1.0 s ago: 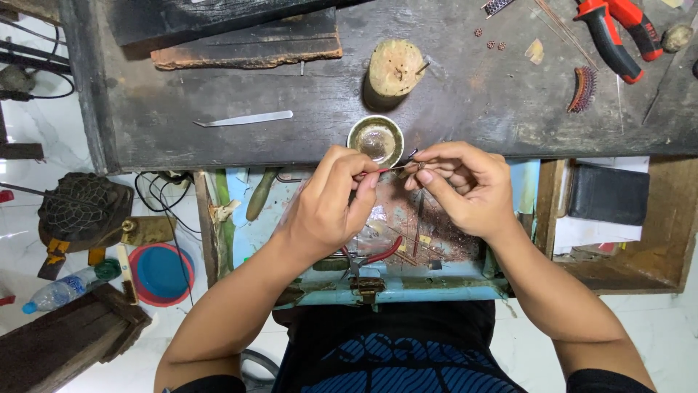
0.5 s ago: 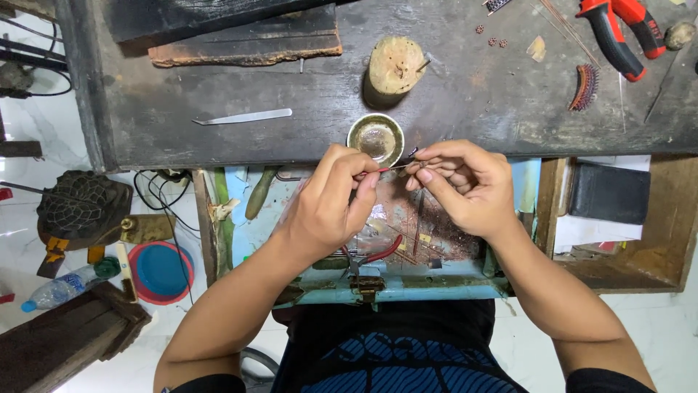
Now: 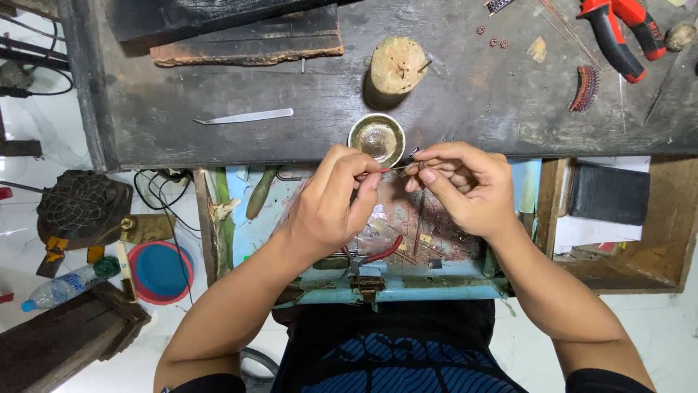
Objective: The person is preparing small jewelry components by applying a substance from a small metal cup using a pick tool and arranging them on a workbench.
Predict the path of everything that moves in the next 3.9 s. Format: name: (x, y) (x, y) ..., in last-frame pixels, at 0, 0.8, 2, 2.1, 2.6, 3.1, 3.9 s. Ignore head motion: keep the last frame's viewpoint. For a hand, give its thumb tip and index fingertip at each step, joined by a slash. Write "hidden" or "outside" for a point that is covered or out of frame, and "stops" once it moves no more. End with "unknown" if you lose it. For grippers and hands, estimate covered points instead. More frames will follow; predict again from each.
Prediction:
thin red-handled pick tool: (384, 170) (371, 169) (388, 172) (388, 172) (358, 146) (353, 154) (353, 154)
silver curved-tip tweezers: (246, 117) (246, 117) (246, 117) (246, 117) (246, 117) (246, 117) (229, 84)
left hand: (374, 173)/(377, 167) (367, 169)/(372, 164) (377, 178)/(382, 170) (376, 176)/(381, 170) (344, 149)/(349, 147) (327, 142)/(325, 131) (211, 99)/(226, 89)

